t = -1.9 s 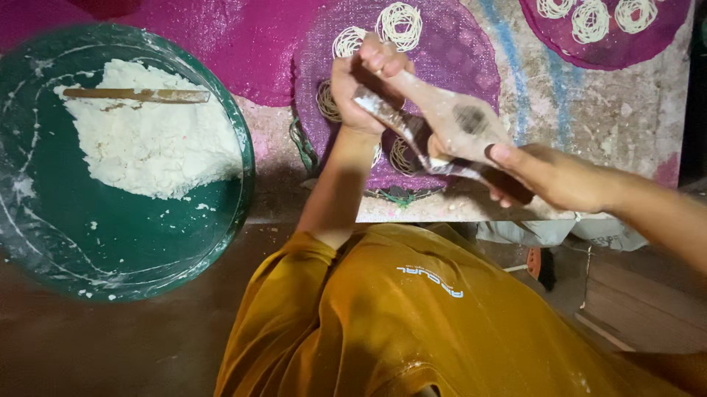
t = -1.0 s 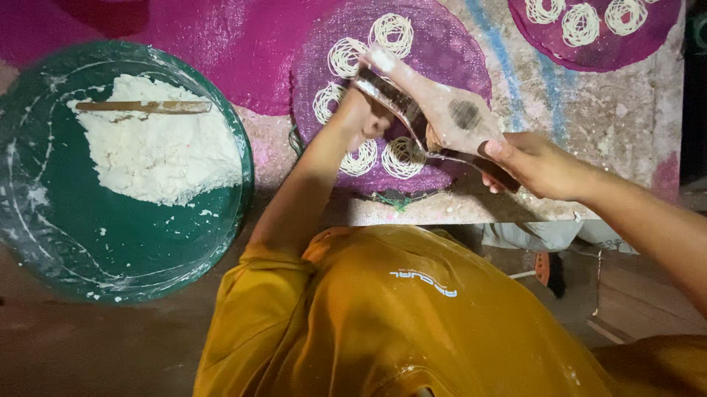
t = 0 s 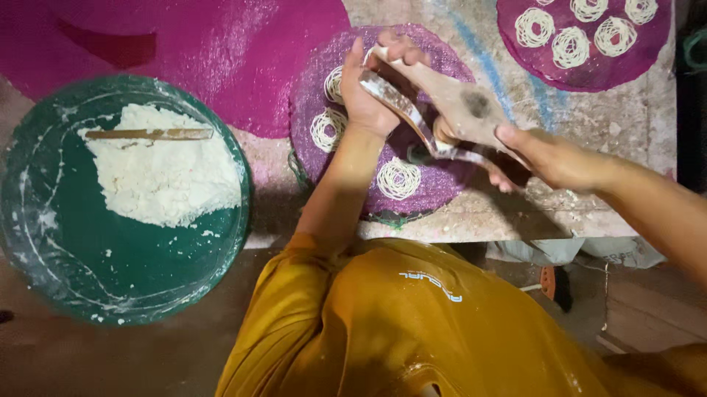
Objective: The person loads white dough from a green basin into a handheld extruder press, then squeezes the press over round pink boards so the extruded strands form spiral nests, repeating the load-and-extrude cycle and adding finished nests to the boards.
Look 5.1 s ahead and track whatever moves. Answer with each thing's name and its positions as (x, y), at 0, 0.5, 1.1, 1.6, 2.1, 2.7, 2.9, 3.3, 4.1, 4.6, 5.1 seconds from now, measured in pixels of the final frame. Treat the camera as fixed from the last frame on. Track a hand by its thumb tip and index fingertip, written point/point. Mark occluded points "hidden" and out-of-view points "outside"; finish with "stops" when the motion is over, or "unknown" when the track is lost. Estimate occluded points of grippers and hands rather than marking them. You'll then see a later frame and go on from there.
wooden dough extruder press: (464, 115) (454, 98) (453, 92) (475, 79) (450, 57) (440, 52) (458, 44) (458, 40) (484, 139) (480, 137) (482, 124)
left hand: (349, 39)/(384, 43) (358, 31)/(376, 42) (371, 33)/(399, 35) (405, 97)/(401, 91) outside/(364, 2) outside outside (400, 11)/(425, 38) (386, 55)/(415, 78) (385, 68)/(408, 95) (396, 54)/(414, 77)
right hand: (502, 130)/(491, 174) (487, 113)/(502, 152) (485, 108)/(493, 143) (503, 103)/(504, 129) (484, 66)/(496, 112) (469, 61)/(478, 103) (488, 53)/(503, 87) (488, 56)/(501, 88) (518, 152)/(520, 195) (514, 152)/(518, 159) (517, 138)/(524, 149)

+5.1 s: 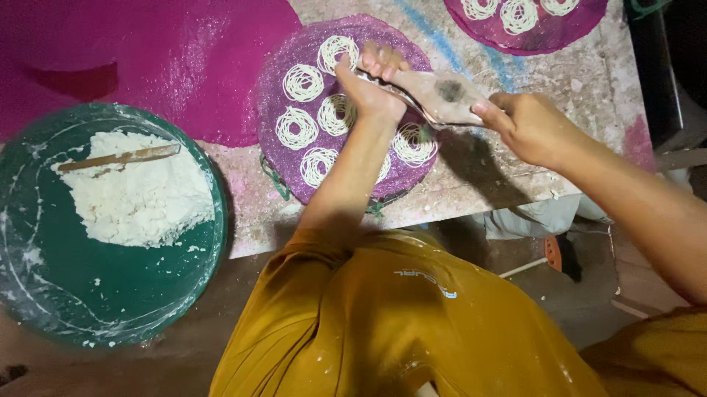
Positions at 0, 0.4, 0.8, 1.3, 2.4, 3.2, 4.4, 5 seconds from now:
wooden dough extruder press: (442, 98) (446, 95) (458, 69) (258, 267) (88, 245) (82, 222) (85, 239) (55, 228)
flat wooden spatula: (119, 158) (119, 158) (119, 158) (119, 158) (128, 146) (126, 175) (66, 241) (126, 188)
left hand: (348, 45)/(368, 64) (389, 78)/(418, 103) (389, 123)/(392, 84) (278, 256)/(297, 218) (120, 255)/(113, 245) (118, 231)/(109, 220) (111, 236)/(77, 218) (73, 227)/(18, 224)
right hand: (476, 106)/(488, 117) (481, 108)/(492, 128) (482, 94)/(492, 109) (323, 254)/(293, 171) (182, 142)/(167, 127) (168, 174)/(149, 156) (109, 220)/(85, 225) (155, 197)/(140, 184)

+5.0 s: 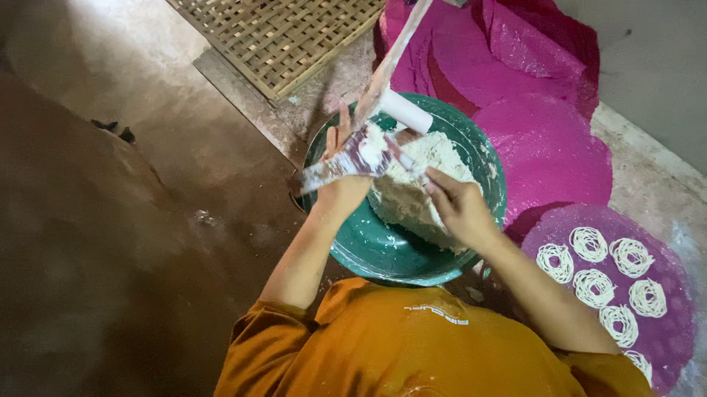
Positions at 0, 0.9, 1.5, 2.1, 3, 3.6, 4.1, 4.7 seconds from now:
wooden dough extruder press: (367, 146) (304, 128) (518, 290) outside outside outside outside outside
round pink mesh sheet: (541, 157) (541, 157) (541, 157) (541, 157) (541, 157) (541, 157) (541, 157) (525, 164)
left hand: (373, 155)/(359, 125) (324, 157)/(326, 149) (503, 303)/(517, 288) outside (673, 223)/(682, 257) (671, 225)/outside (657, 293)/(641, 275) (486, 119)/(483, 112)
right hand: (430, 193)/(426, 176) (448, 176)/(444, 141) (565, 332)/(586, 311) outside outside outside outside outside

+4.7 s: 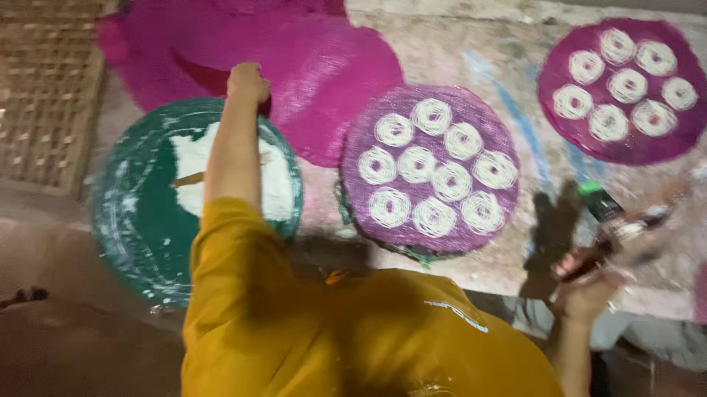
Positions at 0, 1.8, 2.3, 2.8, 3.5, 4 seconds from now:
wooden dough extruder press: (619, 237) (635, 234) (621, 227) (602, 213) (580, 145) (585, 149)
round pink mesh sheet: (329, 90) (480, 97) (430, 163) stops
left hand: (270, 74)/(266, 69) (374, 17)/(374, 16) (378, 89)/(379, 83) (336, 112)/(305, 72) (286, 302)/(276, 304) (349, 244)/(357, 244)
right hand: (627, 270)/(592, 253) (625, 275)/(581, 242) (612, 265)/(579, 235) (601, 254)/(557, 227) (586, 194)/(535, 172) (591, 200)/(543, 168)

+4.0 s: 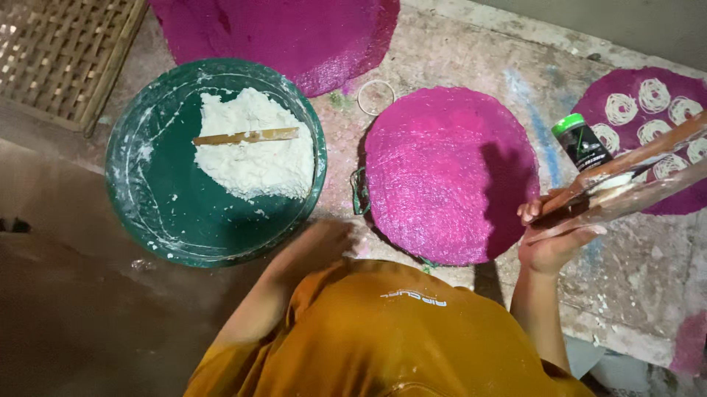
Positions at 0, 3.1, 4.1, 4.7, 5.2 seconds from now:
wooden dough extruder press: (608, 187) (557, 182) (579, 251) (589, 272) (557, 240)
round pink mesh sheet: (451, 176) outside outside outside hidden
round pink mesh sheet: hidden outside outside outside (134, 40)
left hand: (356, 235)/(363, 236) outside (311, 6)/outside outside outside
right hand: (604, 237)/(561, 198) (525, 218)/(509, 235) (544, 271)/(543, 253) (553, 293)/(532, 287) (541, 264)/(548, 242)

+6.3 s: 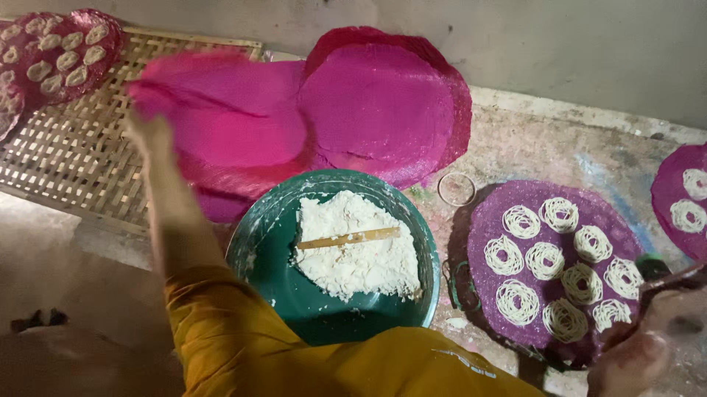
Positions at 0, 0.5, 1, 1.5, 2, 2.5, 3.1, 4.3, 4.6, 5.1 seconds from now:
wooden dough extruder press: (672, 309) (684, 304) outside outside outside (580, 298) (544, 277) (549, 258) (559, 236) outside
round pink mesh sheet: (221, 112) (235, 156) stops
round pink mesh sheet: (376, 108) (374, 108) (436, 82) (541, 228) (536, 251) (564, 257) stops
left hand: (161, 117)/(137, 90) (383, 160)/(384, 108) (422, 100)/(426, 74) (562, 273)/(606, 256) (582, 313)/(614, 291) (525, 235)/(543, 219) (467, 221)/(474, 238) (471, 231)/(487, 236) (503, 272)/(483, 240) (487, 380)/(490, 373)
right hand: (664, 341)/(624, 331) (681, 343)/(655, 302) outside outside outside (618, 310)/(593, 333) (584, 290)/(584, 304) (588, 275)/(592, 289) (592, 257)/(590, 270) outside/(555, 364)

